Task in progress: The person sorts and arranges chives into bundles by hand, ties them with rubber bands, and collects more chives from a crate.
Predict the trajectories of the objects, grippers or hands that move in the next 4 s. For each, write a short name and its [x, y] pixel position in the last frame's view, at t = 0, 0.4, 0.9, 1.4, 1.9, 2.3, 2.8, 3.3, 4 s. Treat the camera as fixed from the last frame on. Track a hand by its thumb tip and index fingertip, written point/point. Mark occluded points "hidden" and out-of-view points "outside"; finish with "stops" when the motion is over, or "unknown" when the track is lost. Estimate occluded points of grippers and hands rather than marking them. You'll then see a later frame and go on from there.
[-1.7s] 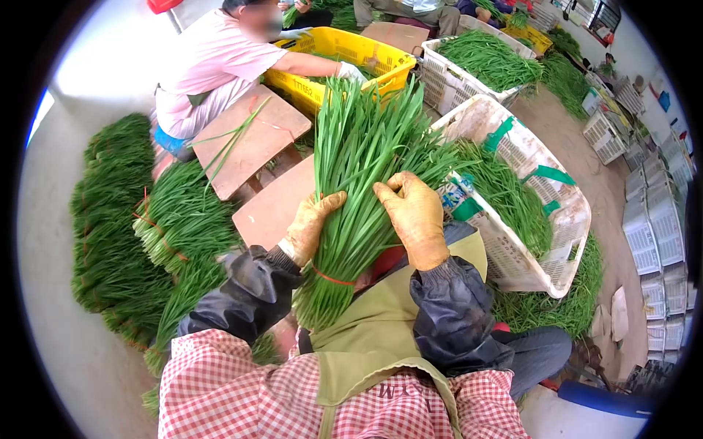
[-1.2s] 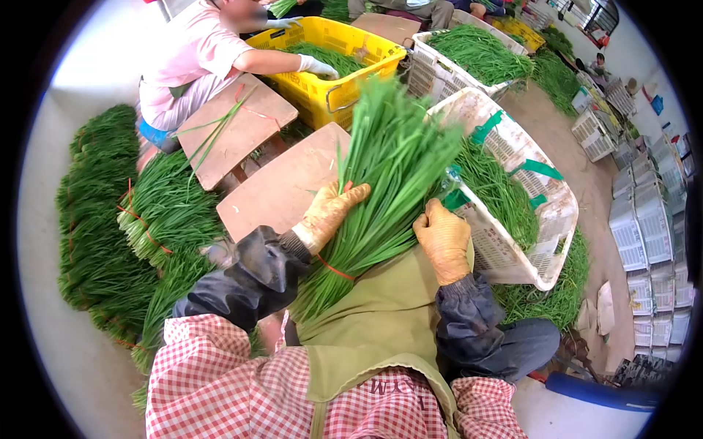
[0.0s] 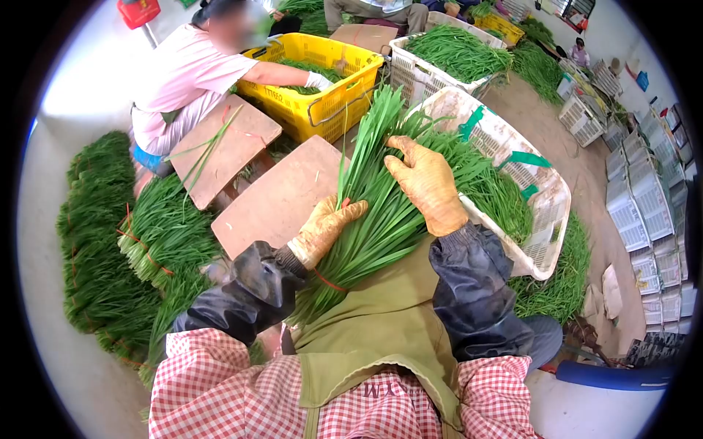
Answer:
chive bundle tied with a red band: [379, 209] [377, 207] [382, 212] [383, 216] [378, 206] [377, 201] [377, 207] [382, 206] [394, 208]
left hand: [366, 204]/[372, 201] [368, 206]/[372, 205] [375, 211]/[377, 205] [377, 214]/[378, 206] [356, 202]/[362, 201] [353, 200]/[360, 198] [357, 207]/[364, 202] [353, 206]/[358, 201] [365, 212]/[371, 205]
right hand: [389, 160]/[391, 146] [404, 154]/[409, 149] [381, 164]/[392, 135] [383, 157]/[387, 153] [488, 150]/[498, 159] [444, 179]/[443, 168] [407, 199]/[401, 207] [487, 173]/[484, 164] [509, 202]/[497, 191]

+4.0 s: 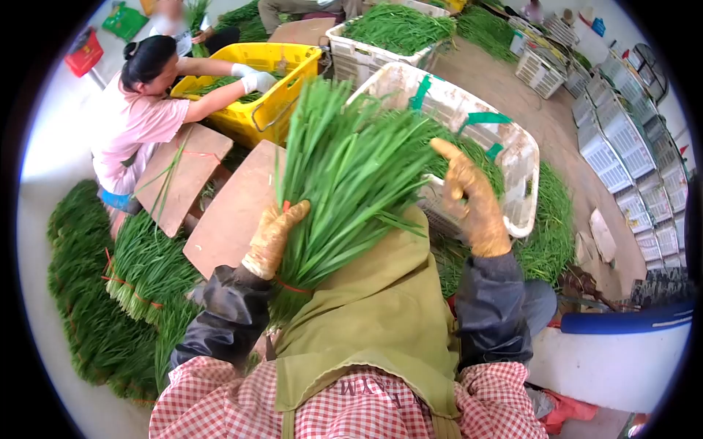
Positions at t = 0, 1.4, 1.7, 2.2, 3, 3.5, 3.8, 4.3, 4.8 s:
chive bundle tied with a red band: [335, 195] [367, 221] [387, 234] [407, 265] [181, 350] [176, 371] hidden hidden hidden
left hand: [305, 206]/[312, 197] [318, 199]/[324, 196] [364, 259]/[356, 215] [380, 304]/[392, 248] [199, 334]/[183, 305] [181, 401]/[171, 394] [187, 372]/[183, 367] [311, 161]/[315, 146] [392, 155]/[395, 146]
right hand: [453, 162]/[439, 154] [395, 274]/[380, 249] [405, 275]/[398, 254] [428, 271]/[429, 255] [376, 259]/[377, 258] [451, 264]/[452, 263] [475, 241]/[474, 245] [438, 284]/[439, 281] [417, 238]/[417, 242]

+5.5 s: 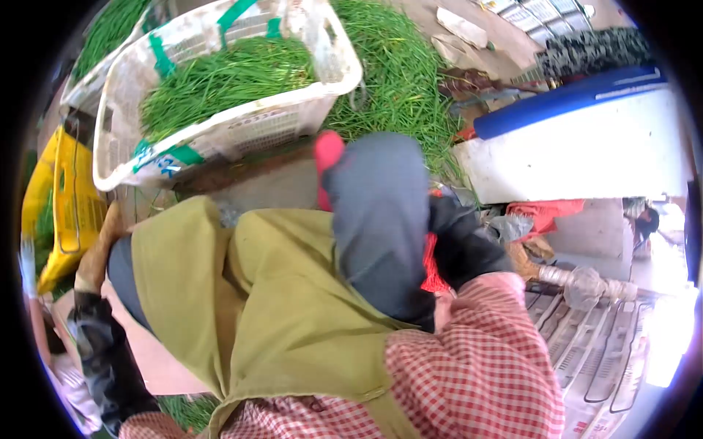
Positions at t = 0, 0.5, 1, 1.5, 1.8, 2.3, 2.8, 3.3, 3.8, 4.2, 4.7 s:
white crate with green tape: [225, 97] [225, 97] [225, 97] [225, 97] [225, 97] [225, 97] [225, 97] [225, 97] [202, 84] [214, 94] [188, 92]
red plastic tie strip: hidden hidden hidden hidden hidden hidden [146, 329] [161, 331] [132, 346] stops
left hand: [117, 230]/[120, 203] [86, 228]/[83, 221] [98, 250]/[95, 229] [159, 342]/[153, 325] [204, 397]/[201, 385] [187, 383]/[184, 369] [177, 388]/[162, 382] [149, 342]/[134, 336] [59, 189]/[52, 174] [150, 108]/[146, 110] [77, 141]/[86, 134]
right hand: [404, 189]/[402, 187] [374, 188]/[369, 188] [428, 120]/[429, 119] [360, 220]/[365, 220] [232, 198]/[241, 197] [98, 176]/[115, 179] [158, 337]/[161, 332] [132, 352]/[136, 332] [306, 70]/[315, 73] [308, 82]/[309, 81] [159, 138]/[156, 114]

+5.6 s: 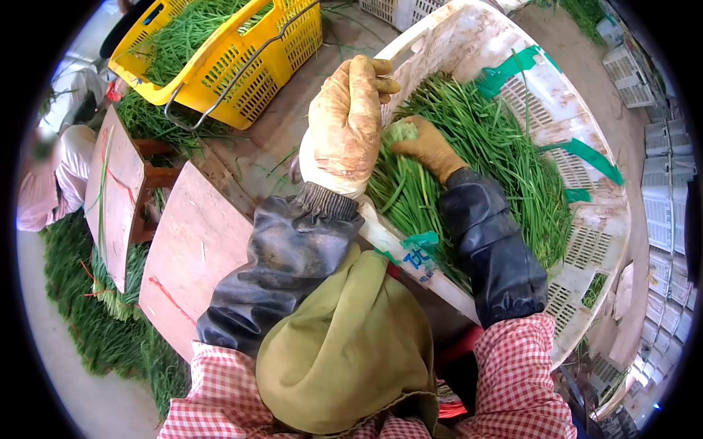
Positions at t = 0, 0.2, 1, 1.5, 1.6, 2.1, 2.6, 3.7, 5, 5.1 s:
white crate with green tape: [489, 181] [485, 181] [490, 179] [496, 169] stops
loose bunch of chives: [409, 181] [398, 190] [507, 199] [603, 344] [619, 409] hidden outside outside outside [482, 436]
left hand: [365, 67]/[387, 73] [369, 68]/[390, 78] [382, 72]/[390, 78] [633, 319]/[634, 280] unknown
right hand: [393, 148]/[396, 124] [370, 163]/[382, 147] [534, 157]/[531, 145] [667, 291]/[667, 261] unknown

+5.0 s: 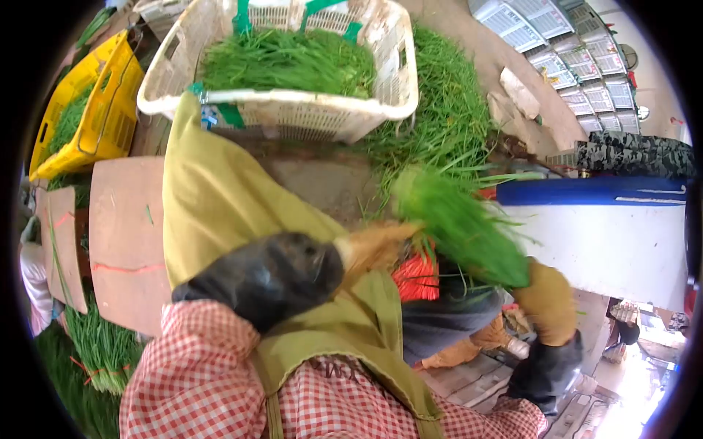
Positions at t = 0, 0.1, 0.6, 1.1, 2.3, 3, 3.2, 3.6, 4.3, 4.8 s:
loose bunch of chives: [459, 225] [433, 231] [405, 188] [397, 177] [381, 209] [422, 96] [393, 132] [259, 182] [242, 188] [245, 184]
left hand: [413, 221]/[416, 230] [384, 230]/[386, 241] [379, 203]/[392, 226] [399, 191]/[411, 211] [345, 246]/[340, 249] [388, 51]/[386, 39] [337, 94]/[387, 67] [146, 219]/[196, 176] [168, 254]/[177, 208] [184, 247]/[177, 205]
right hand: [506, 276]/[513, 271] [464, 255]/[470, 253] [442, 192]/[443, 194] [392, 219]/[398, 208] [420, 211]/[408, 201] [334, 206]/[325, 189] [427, 161]/[380, 130] [410, 168]/[404, 174] [351, 220]/[343, 241] [410, 156]/[408, 153]

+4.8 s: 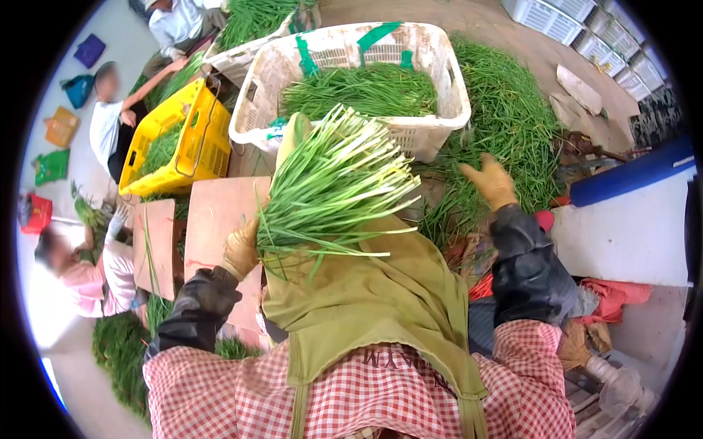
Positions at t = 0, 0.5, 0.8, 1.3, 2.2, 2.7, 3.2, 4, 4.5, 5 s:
loose bunch of chives: [324, 192] [340, 133] [320, 181] [323, 180] [313, 210] [306, 210] [304, 210] [313, 202] [304, 186] [303, 184]
left hand: [271, 241]/[267, 207] [257, 209]/[258, 202] [265, 241]/[265, 239] [260, 245]/[264, 236] [239, 238]/[246, 235] [234, 245]/[244, 233] [248, 245]/[254, 229] [260, 252]/[261, 240] [258, 244]/[267, 247] [256, 243]/[260, 255]
right hand: [462, 156]/[465, 157] [480, 146]/[478, 150] [489, 190]/[485, 187] [421, 154]/[412, 162] [453, 190]/[457, 184] [454, 156]/[450, 163] [323, 183]/[325, 175] [431, 112]/[418, 110] [374, 183]/[367, 190] [469, 170]/[470, 173]

